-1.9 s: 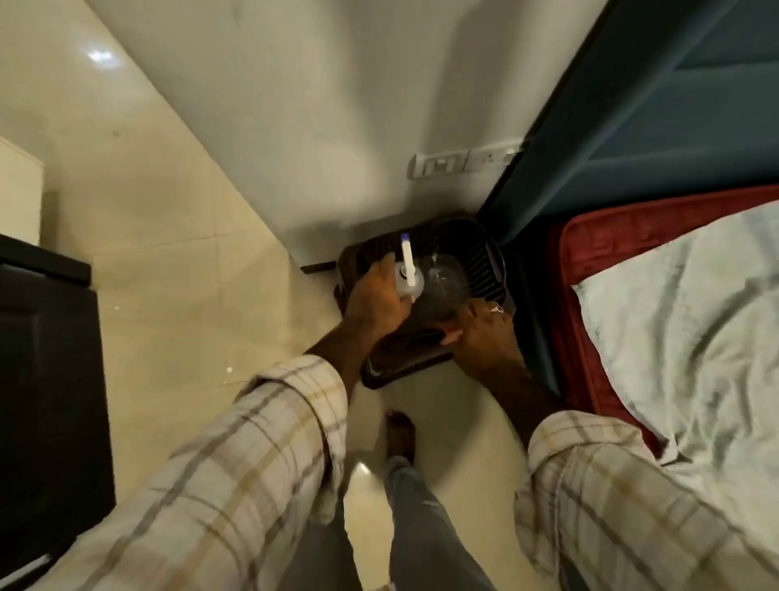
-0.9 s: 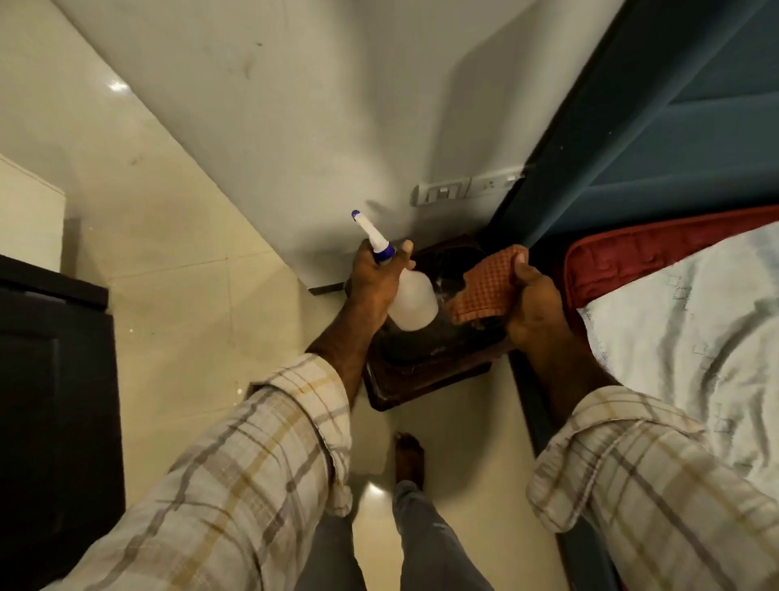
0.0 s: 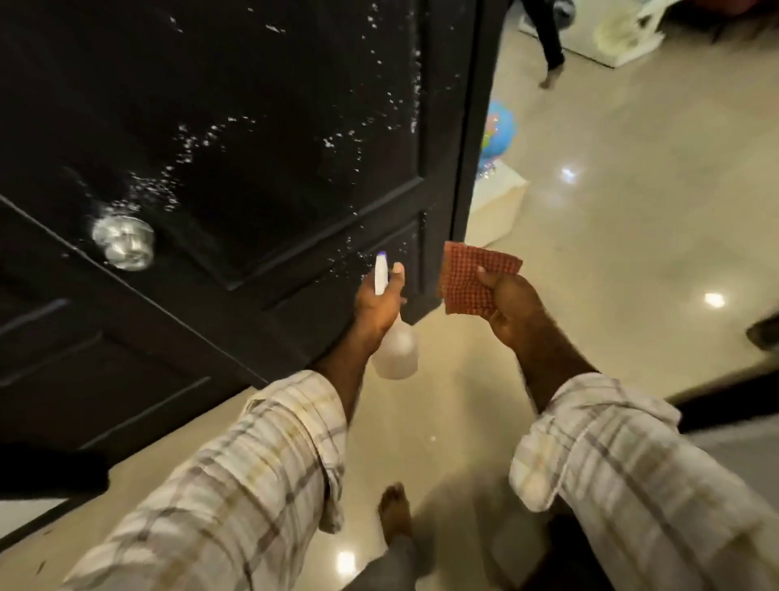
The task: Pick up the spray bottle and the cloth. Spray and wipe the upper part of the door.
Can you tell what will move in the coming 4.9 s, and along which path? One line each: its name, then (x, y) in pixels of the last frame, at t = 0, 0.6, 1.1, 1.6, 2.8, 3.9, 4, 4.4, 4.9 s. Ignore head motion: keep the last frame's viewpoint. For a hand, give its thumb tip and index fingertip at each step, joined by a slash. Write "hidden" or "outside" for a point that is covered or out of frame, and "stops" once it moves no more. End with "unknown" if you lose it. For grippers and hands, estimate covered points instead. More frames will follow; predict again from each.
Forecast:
white spray bottle with blue trigger: (393, 334) outside outside outside hidden hidden hidden hidden hidden
red-orange checked cloth: (476, 279) outside hidden hidden hidden hidden hidden hidden hidden
left hand: (403, 264)/(394, 275) outside unknown
right hand: (480, 273)/(477, 272) outside unknown

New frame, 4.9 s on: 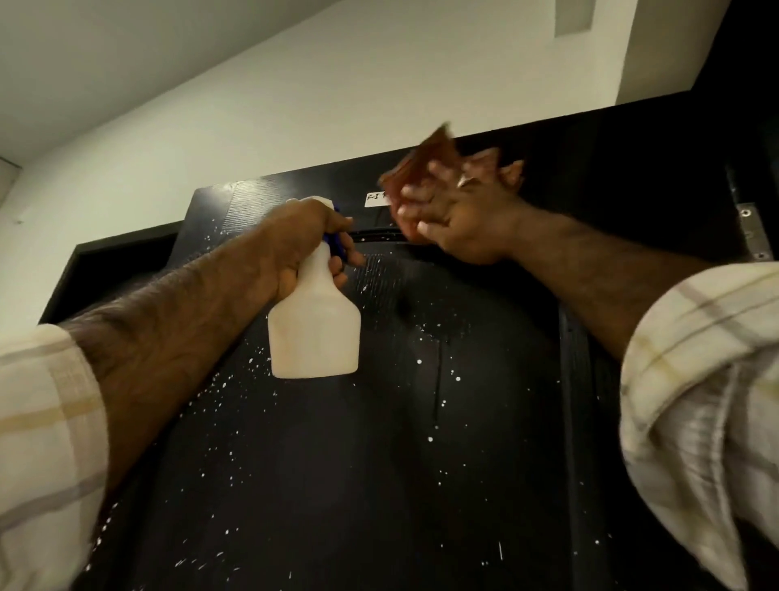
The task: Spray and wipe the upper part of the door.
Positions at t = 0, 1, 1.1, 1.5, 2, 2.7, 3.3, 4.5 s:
white spray bottle with blue trigger: (314, 305) (334, 328) (344, 325) (357, 346) (234, 346) (228, 300) (220, 279) (156, 305)
red-orange checked cloth: (441, 183) (465, 235) (512, 243) (594, 272) (371, 233) (429, 199) (394, 155) (288, 210)
left hand: (348, 229)/(351, 246) (375, 243)/(379, 260) (385, 241)/(387, 261) (393, 259)/(396, 280) (268, 273)/(272, 288) (252, 237)/(252, 249) (247, 222)/(248, 230) (195, 251)/(201, 253)
right hand: (417, 225)/(399, 207) (447, 277)/(431, 242) (484, 288)/(469, 253) (544, 317)/(538, 278) (347, 267)/(336, 235) (381, 216)/(407, 177) (351, 179)/(367, 147) (261, 237)/(266, 209)

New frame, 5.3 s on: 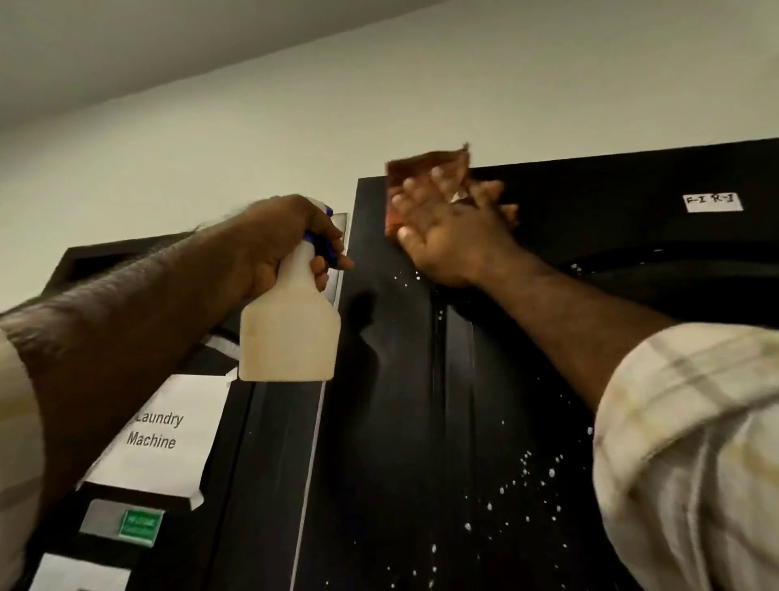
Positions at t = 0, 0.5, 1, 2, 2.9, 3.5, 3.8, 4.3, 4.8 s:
white spray bottle with blue trigger: (291, 307) (249, 296) (233, 294) (260, 319) (329, 349) (418, 385) (459, 389) (391, 394) (281, 370)
red-orange checked cloth: (436, 189) (435, 173) (411, 174) (443, 283) (485, 319) (644, 294) (674, 275) (564, 308) (696, 289)
left hand: (333, 243)/(336, 246) (293, 235)/(297, 208) (275, 235)/(279, 208) (307, 246)/(313, 250) (381, 266)/(386, 272) (468, 292)/(471, 301) (509, 293)/(513, 301) (445, 294)/(447, 303) (344, 278)/(351, 286)
right hand: (402, 227)/(398, 188) (396, 195)/(401, 161) (367, 197)/(374, 165) (375, 317)/(424, 269) (426, 350)/(440, 328) (589, 299)/(591, 294) (648, 306)/(623, 279) (512, 341)/(499, 321) (653, 275)/(661, 287)

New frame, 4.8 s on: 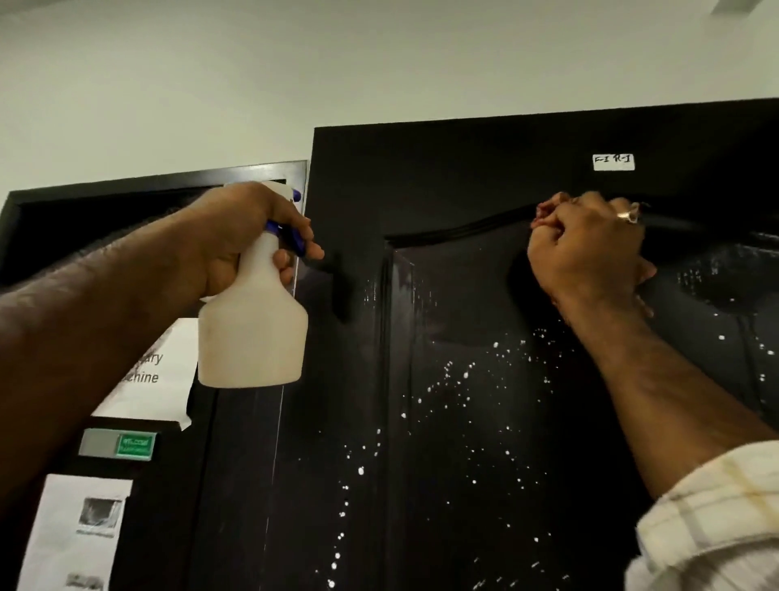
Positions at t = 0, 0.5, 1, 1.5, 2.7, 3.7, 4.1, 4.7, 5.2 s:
white spray bottle with blue trigger: (254, 305) (199, 325) (222, 321) (207, 322) (602, 323) (769, 316) outside (763, 366) (733, 363)
red-orange checked cloth: (584, 238) (530, 260) (401, 273) (342, 289) outside outside outside outside outside
left hand: (303, 228)/(310, 235) (249, 241)/(257, 248) (266, 238)/(274, 251) (256, 246)/(264, 254) (653, 251)/(651, 255) outside outside outside outside
right hand: (554, 226)/(563, 236) (510, 231)/(519, 240) (362, 290)/(364, 264) (319, 332)/(293, 292) (778, 254)/(764, 255) outside outside outside outside

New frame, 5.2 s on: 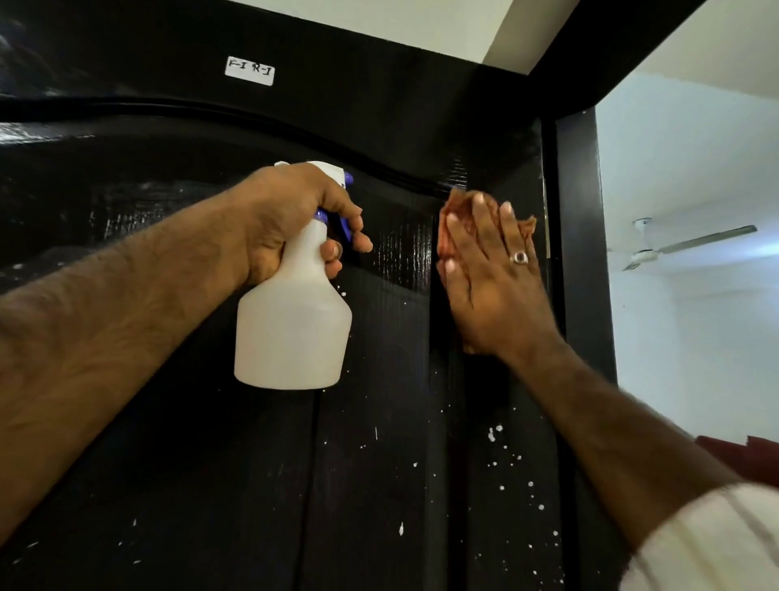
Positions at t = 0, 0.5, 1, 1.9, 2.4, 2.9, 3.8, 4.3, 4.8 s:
white spray bottle with blue trigger: (296, 300) (270, 305) (252, 315) (164, 317) (112, 350) (76, 348) outside outside outside
red-orange checked cloth: (483, 246) (484, 260) (442, 240) (375, 232) (340, 261) (308, 293) (240, 214) (221, 178) (91, 232)
left hand: (353, 220)/(361, 227) (330, 224)/(339, 230) (313, 236)/(322, 240) (235, 230)/(245, 236) (190, 258)/(199, 265) (164, 254)/(174, 260) (78, 225)/(91, 231) (25, 224)/(35, 224) outside
right hand: (451, 259)/(457, 210) (451, 278)/(455, 226) (412, 249)/(429, 198) (339, 245)/(366, 195) (305, 288)/(332, 232) (267, 323)/(289, 260) (195, 233)/(220, 171) (170, 192)/(212, 137) (21, 260)/(73, 192)

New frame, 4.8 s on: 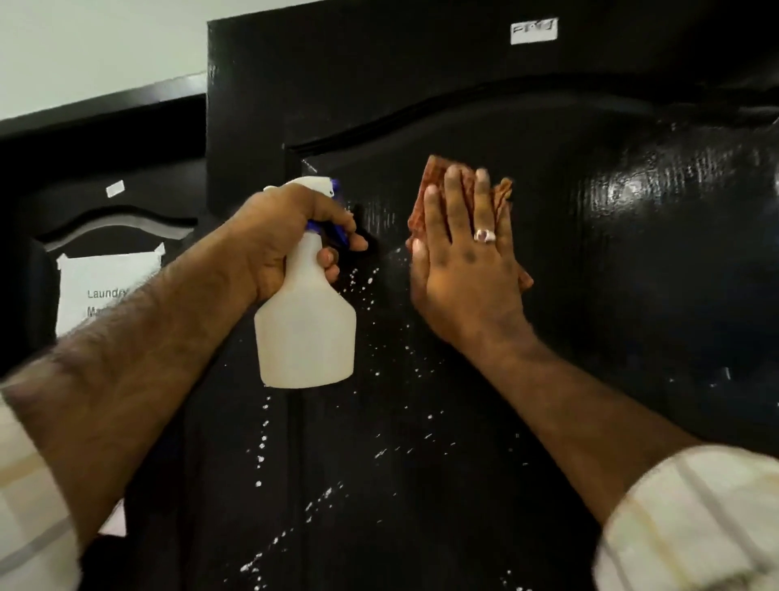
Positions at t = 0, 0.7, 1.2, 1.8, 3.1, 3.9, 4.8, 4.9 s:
white spray bottle with blue trigger: (306, 303) (224, 309) (218, 333) (197, 363) (131, 368) (187, 371) (266, 358) (281, 359)
red-orange checked cloth: (460, 213) (406, 186) (335, 252) (297, 202) (309, 253) (324, 255) (358, 268) (387, 267)
left hand: (347, 223)/(351, 227) (254, 232)/(259, 234) (239, 261)/(246, 264) (217, 290)/(233, 290) (165, 292)/(168, 287) (217, 301)/(224, 295) (296, 283)/(303, 280) (311, 285)/(320, 282)
right hand: (421, 242)/(441, 183) (367, 214)/(388, 156) (310, 283)/(311, 227) (267, 233)/(275, 178) (284, 280)/(294, 230) (296, 286)/(306, 225) (338, 303)/(345, 247) (362, 301)/(373, 246)

